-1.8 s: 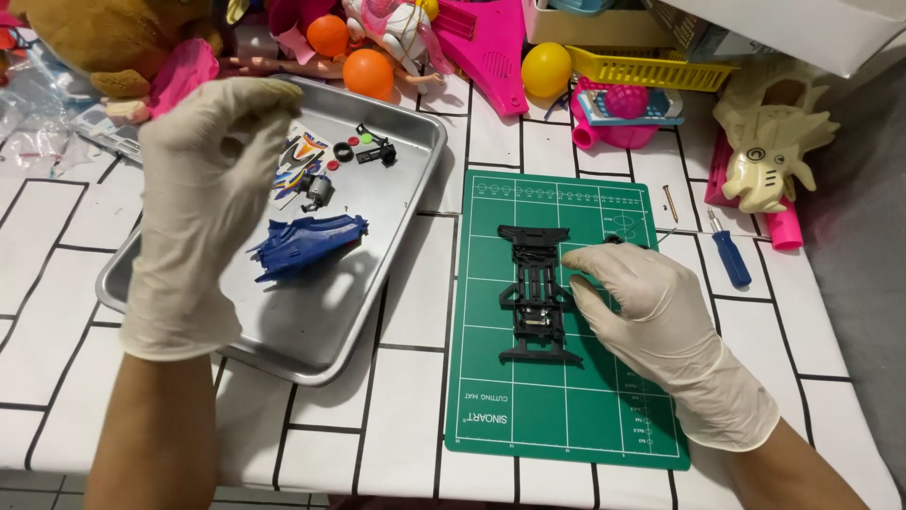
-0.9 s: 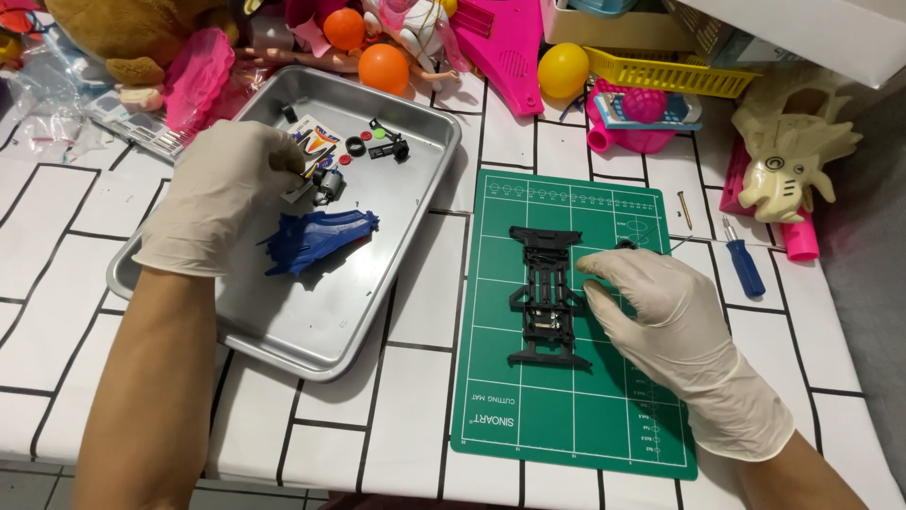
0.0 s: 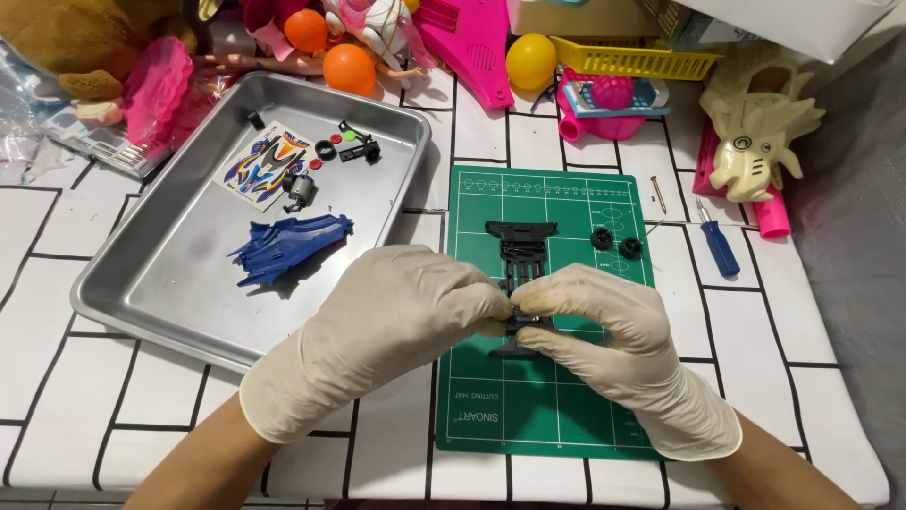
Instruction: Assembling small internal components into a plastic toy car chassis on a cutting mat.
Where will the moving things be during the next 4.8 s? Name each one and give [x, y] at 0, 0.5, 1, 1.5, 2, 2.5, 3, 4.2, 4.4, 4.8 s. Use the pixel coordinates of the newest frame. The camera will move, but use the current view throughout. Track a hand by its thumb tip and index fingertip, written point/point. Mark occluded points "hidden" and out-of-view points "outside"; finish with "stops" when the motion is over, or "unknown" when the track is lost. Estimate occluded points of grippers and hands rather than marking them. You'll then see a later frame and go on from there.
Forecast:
tiny black plastic part: [511, 306] [519, 302] [523, 297] [530, 298] hidden hidden hidden hidden hidden hidden
left hand: [501, 320]/[491, 306] [507, 316]/[511, 291] [513, 308]/[505, 297] [529, 297]/[510, 292] [521, 309]/[505, 240] [525, 304]/[510, 243] [523, 301]/[512, 243] [527, 309]/[514, 249] [526, 309]/[512, 248] [521, 314]/[507, 253]
right hand: [516, 341]/[523, 309] [525, 320]/[532, 309] [531, 313]/[535, 289] [531, 303]/[531, 290] [538, 243]/[526, 244] [537, 241]/[526, 241] [537, 242]/[531, 248] [538, 248]/[532, 252] stops

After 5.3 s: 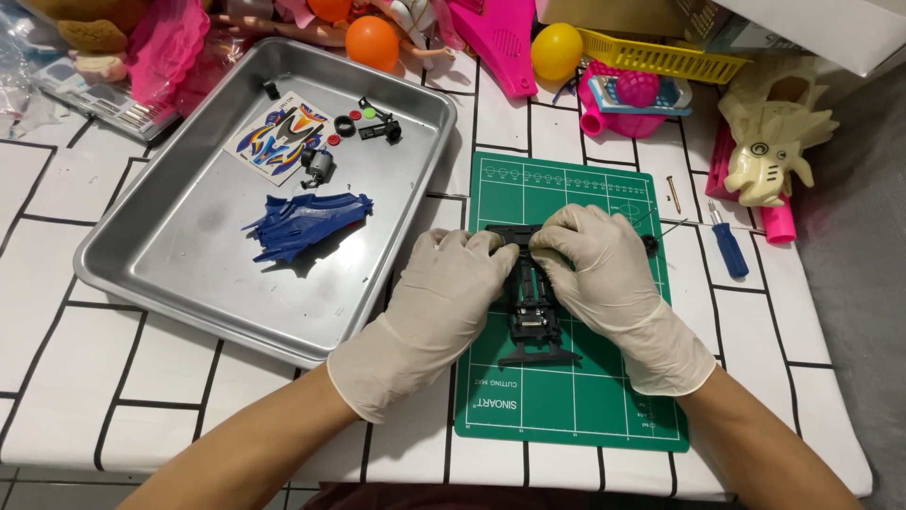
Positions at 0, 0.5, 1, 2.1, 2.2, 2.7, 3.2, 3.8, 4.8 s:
left hand: [500, 284]/[511, 252] [502, 267]/[497, 214] [502, 281]/[506, 211] [500, 282]/[507, 230] [500, 284]/[507, 231] [500, 286]/[506, 235] [498, 276]/[504, 235] [494, 279]/[500, 260] [497, 280]/[502, 260]
right hand: [541, 248]/[536, 251] [537, 250]/[535, 253] [532, 253]/[528, 254] [531, 246]/[526, 256] [535, 243]/[527, 251] [521, 261]/[523, 253] [524, 261]/[527, 263] [524, 258]/[528, 266] [530, 249]/[529, 251]

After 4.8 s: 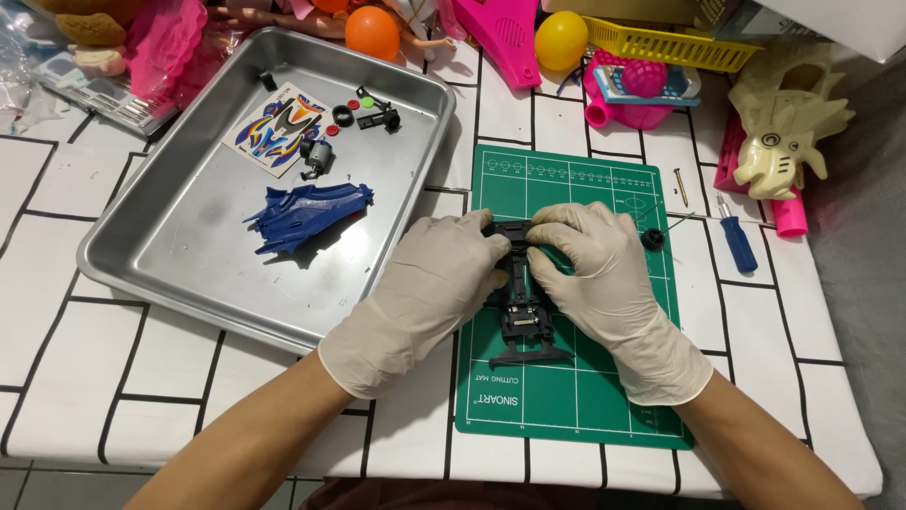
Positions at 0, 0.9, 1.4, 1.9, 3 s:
left hand: [498, 274]/[503, 254] [498, 267]/[502, 250] [484, 228]/[499, 215] [432, 177]/[444, 163] [306, 160]/[331, 126]
right hand: [532, 243]/[530, 245] [548, 243]/[539, 235] [555, 236]/[546, 233] [559, 246]/[552, 234] [571, 247]/[563, 245]

